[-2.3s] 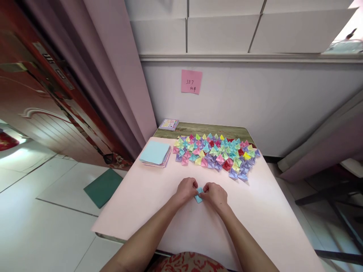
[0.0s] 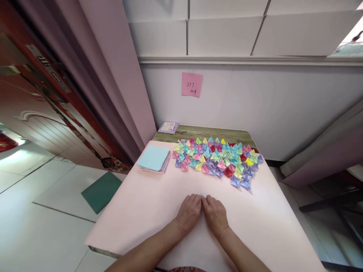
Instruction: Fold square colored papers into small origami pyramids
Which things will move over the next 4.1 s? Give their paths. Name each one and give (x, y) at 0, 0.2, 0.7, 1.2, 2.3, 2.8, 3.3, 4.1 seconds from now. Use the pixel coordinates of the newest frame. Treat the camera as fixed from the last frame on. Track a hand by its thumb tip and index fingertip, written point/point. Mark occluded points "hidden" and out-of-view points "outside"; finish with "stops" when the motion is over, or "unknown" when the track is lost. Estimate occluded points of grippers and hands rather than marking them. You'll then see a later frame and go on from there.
small light blue origami pyramid: (201, 196) (201, 196) (203, 196) (198, 201) (209, 194) (215, 190) (210, 189) (213, 200)
left hand: (198, 203)/(203, 201) (198, 207)/(203, 198) (196, 207)/(202, 197) (191, 200)/(190, 189) (207, 184)/(205, 191) (212, 193)/(209, 193) (215, 194)/(212, 197) (215, 202)/(214, 205)
right hand: (207, 203)/(202, 199) (209, 207)/(201, 199) (206, 200)/(205, 196) (205, 205)/(205, 202) (211, 194)/(210, 191) (220, 190)/(216, 187) (217, 196)/(215, 192) (216, 198)/(213, 198)

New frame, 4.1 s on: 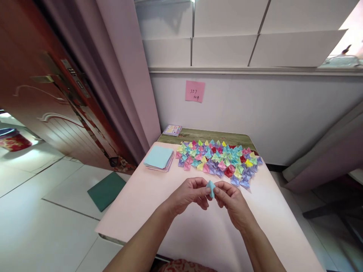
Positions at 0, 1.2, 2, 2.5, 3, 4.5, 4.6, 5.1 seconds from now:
left hand: (213, 189)/(212, 193) (216, 186)/(216, 190) (215, 189)/(217, 192) (212, 185)/(214, 188) (215, 189)/(211, 188) (216, 189)/(213, 180) (216, 188)/(214, 184) (218, 188)/(213, 191)
right hand: (215, 187)/(212, 189) (215, 188)/(214, 183) (219, 193)/(214, 193) (227, 191)/(218, 183) (216, 188)/(216, 192) (220, 193)/(221, 194) (220, 192)/(224, 187) (218, 189)/(222, 181)

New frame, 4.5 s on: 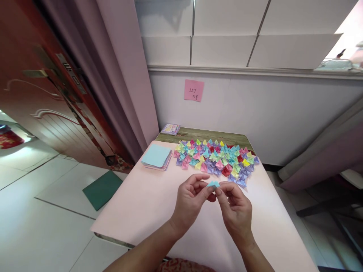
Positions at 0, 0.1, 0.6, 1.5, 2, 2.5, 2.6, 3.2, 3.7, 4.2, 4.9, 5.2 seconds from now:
small light blue origami pyramid: (214, 184) (215, 185) (213, 186) (199, 188) (200, 189) (201, 189) (201, 189) (202, 193) (201, 192) (202, 191) hidden hidden
left hand: (214, 187)/(211, 179) (214, 186)/(212, 183) (215, 187)/(211, 190) (189, 185)/(189, 180) (197, 187)/(199, 186) (194, 186)/(196, 185) (193, 187)/(196, 185) (196, 192)/(200, 192) stops
right hand: (217, 191)/(218, 193) (217, 190)/(222, 186) (216, 188)/(220, 180) (215, 190)/(215, 187) (206, 187)/(205, 189) (210, 189)/(208, 187) (210, 190)/(207, 187) (209, 193)/(204, 192) (205, 193)/(205, 195) stops

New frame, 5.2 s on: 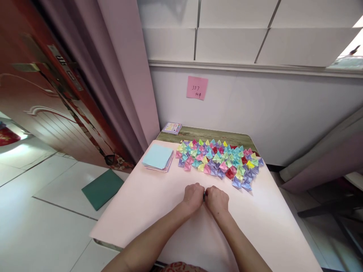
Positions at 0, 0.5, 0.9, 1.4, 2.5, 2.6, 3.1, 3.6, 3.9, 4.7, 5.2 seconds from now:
small light blue origami pyramid: hidden hidden hidden (211, 194) (228, 155) (227, 152) hidden hidden hidden hidden hidden
light blue square paper sheet: (157, 156) (157, 156) (157, 156) (157, 156) (157, 156) (157, 156) (157, 156) (157, 156) (158, 157) (166, 158) (201, 195)
left hand: (201, 194)/(202, 195) (202, 193)/(204, 196) (202, 191)/(203, 194) (194, 185)/(196, 185) (185, 188)/(188, 191) (185, 188)/(187, 191) (185, 189)/(187, 188) (163, 170)/(164, 163) (160, 170)/(163, 168) (171, 169)/(172, 169) (191, 210)/(198, 209)
right hand: (210, 194)/(207, 196) (209, 194)/(206, 196) (209, 194)/(206, 196) (217, 191)/(215, 192) (230, 155)/(227, 155) (228, 153)/(226, 153) (219, 193)/(216, 195) (217, 206)/(215, 205) (216, 207)/(215, 206) (215, 207)/(214, 203) (217, 208)/(210, 196)

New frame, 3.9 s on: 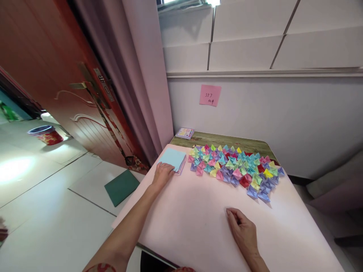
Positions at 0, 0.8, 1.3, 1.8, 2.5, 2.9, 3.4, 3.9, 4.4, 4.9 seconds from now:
light blue square paper sheet: (172, 159) (180, 161) (213, 199) (211, 203) (211, 202) (209, 203) (221, 191) (225, 192) (228, 187) (231, 202)
left hand: (173, 171)/(176, 170) (184, 171)/(185, 171) (203, 213)/(210, 213) (201, 211)/(205, 208) (199, 210)/(209, 207) (202, 207)/(207, 206) (215, 195)/(219, 198) (229, 191)/(226, 191) (236, 197)/(237, 195) (234, 213)/(233, 208)
right hand: (229, 213)/(227, 212) (228, 213)/(227, 209) (230, 215)/(222, 202) (228, 218)/(224, 214) (217, 204)/(222, 194) (217, 208)/(220, 204) (225, 191)/(226, 187) (242, 208)/(239, 196) (241, 199)/(244, 200) (233, 199)/(229, 194)

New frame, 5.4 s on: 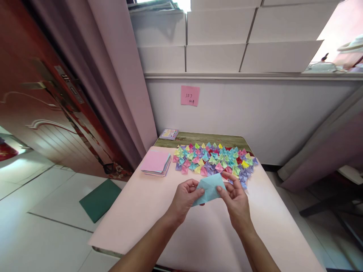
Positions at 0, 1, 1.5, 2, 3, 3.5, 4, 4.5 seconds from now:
light blue square paper sheet: (209, 188) (210, 199) (206, 186) (208, 194) (208, 196) (204, 203) (206, 208) (204, 216)
left hand: (208, 190)/(204, 190) (207, 194)/(208, 197) (199, 186)/(200, 187) (203, 190)/(206, 189) (202, 185)/(202, 191) (200, 183)/(204, 192) (206, 193)/(205, 194) (206, 204)/(206, 201)
right hand: (218, 188)/(222, 175) (214, 193)/(214, 192) (220, 182)/(214, 179) (212, 185)/(209, 183) (210, 192)/(208, 192) (211, 194)/(206, 194) (213, 199)/(206, 193) (218, 218)/(210, 209)

